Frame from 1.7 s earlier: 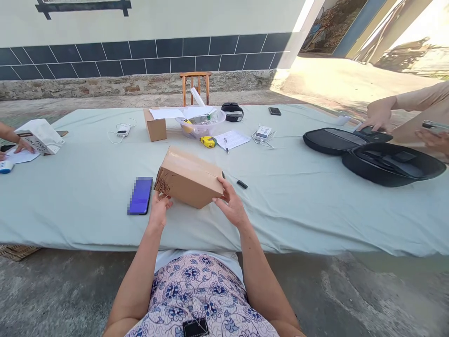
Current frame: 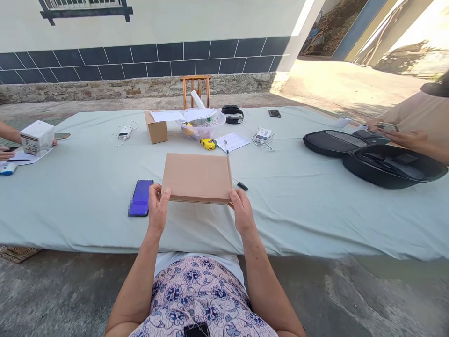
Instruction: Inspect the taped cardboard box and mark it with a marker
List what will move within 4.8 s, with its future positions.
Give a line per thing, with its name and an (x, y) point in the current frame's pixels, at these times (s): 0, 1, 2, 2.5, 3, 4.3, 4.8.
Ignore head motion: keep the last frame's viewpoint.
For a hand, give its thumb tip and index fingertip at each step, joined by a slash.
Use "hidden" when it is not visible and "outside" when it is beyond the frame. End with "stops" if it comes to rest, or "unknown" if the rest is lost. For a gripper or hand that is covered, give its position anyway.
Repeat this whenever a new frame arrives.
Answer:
taped cardboard box with black scribbles: (197, 178) (196, 175) (199, 182) (196, 184) (200, 186) (197, 186) (201, 190)
left hand: (168, 188)/(162, 191) (174, 193)/(166, 182) (174, 191)/(164, 171) (182, 194)/(171, 172) (180, 195)/(175, 180) (213, 211)/(188, 181) (208, 222)/(193, 183)
right hand: (232, 188)/(228, 197) (223, 193)/(221, 185) (221, 194)/(222, 186) (218, 199)/(215, 189) (222, 193)/(217, 186) (208, 210)/(214, 182) (233, 187)/(228, 181)

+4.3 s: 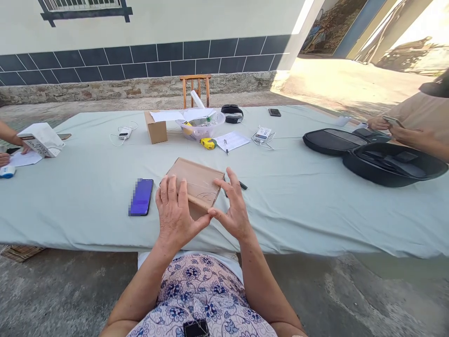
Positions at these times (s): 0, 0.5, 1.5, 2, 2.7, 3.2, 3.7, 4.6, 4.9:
taped cardboard box with black scribbles: (196, 185) (200, 189) (187, 187) (189, 184) (209, 191) (214, 190) (206, 181) (203, 193) (201, 194)
left hand: (212, 210)/(187, 180) (207, 220)/(192, 182) (159, 186)/(156, 175) (156, 181)/(161, 181) (176, 190)/(177, 178) (191, 206)/(178, 175) (174, 187)/(175, 179) (164, 185)/(166, 177) (170, 187)/(166, 176)
right hand: (207, 209)/(212, 181) (232, 186)/(227, 180) (221, 190)/(217, 184) (219, 199)/(227, 173) (250, 184)/(237, 175) (260, 181)/(231, 177) (251, 184)/(230, 176) (239, 189)/(233, 177) (235, 192)/(237, 174)

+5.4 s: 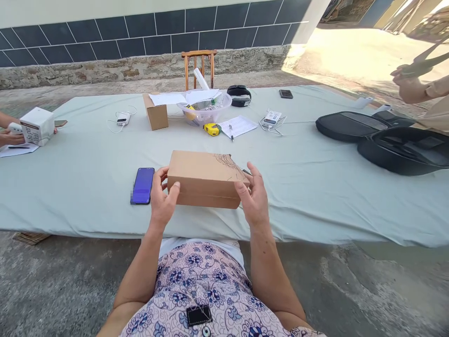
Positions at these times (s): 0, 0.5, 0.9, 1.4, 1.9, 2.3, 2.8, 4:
taped cardboard box with black scribbles: (207, 178) (199, 175) (197, 164) (208, 183) (202, 198) (204, 198) (205, 199) (205, 192)
left hand: (181, 181)/(171, 168) (185, 178)/(162, 171) (162, 177)/(156, 170) (189, 194)/(182, 191) unknown
right hand: (234, 180)/(245, 162) (219, 179)/(246, 159) (233, 182)/(242, 163) (236, 158)/(233, 153) (225, 167)/(220, 162) (226, 170)/(219, 165) (229, 172)/(223, 166) (227, 177)/(229, 172)

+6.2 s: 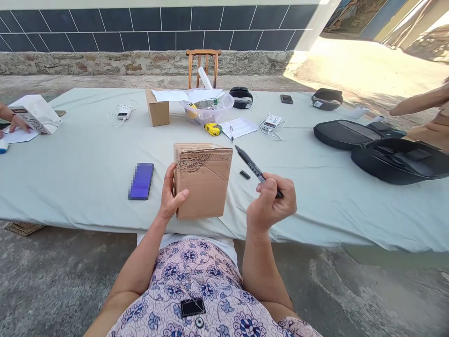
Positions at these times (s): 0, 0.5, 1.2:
taped cardboard box with black scribbles: (202, 181) (201, 181) (207, 156)
black marker: (257, 170) (230, 174) hidden
left hand: (187, 190)/(174, 163) (183, 188)/(174, 163) (191, 173)/(182, 152)
right hand: (264, 178)/(256, 175) (228, 182)/(226, 179) (208, 175)/(222, 155)

